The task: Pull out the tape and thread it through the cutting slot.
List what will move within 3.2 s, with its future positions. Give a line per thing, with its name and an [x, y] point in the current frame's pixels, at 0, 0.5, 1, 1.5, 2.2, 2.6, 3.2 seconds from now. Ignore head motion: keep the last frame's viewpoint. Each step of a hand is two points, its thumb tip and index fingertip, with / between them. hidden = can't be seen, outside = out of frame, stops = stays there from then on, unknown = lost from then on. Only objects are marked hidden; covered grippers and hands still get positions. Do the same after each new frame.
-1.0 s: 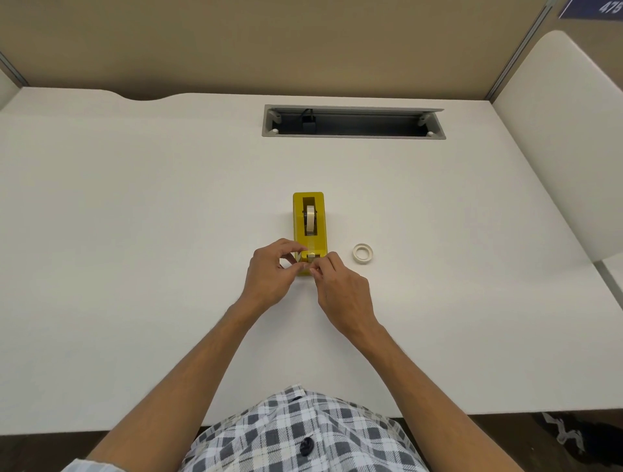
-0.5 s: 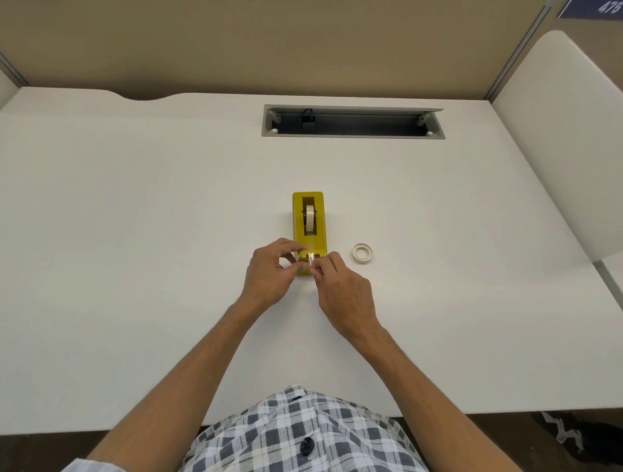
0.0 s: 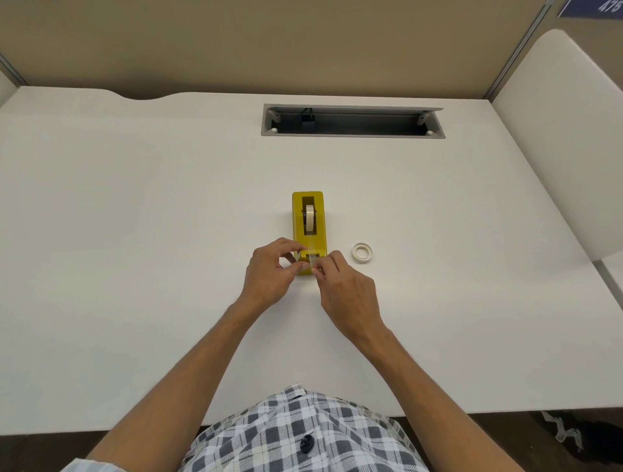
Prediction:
right hand: [318, 269]/[321, 268] [317, 272]/[320, 270] [318, 274]/[319, 270] [315, 271]/[318, 267] [316, 276]/[319, 272] [314, 262]/[329, 248] [315, 266]/[321, 250]

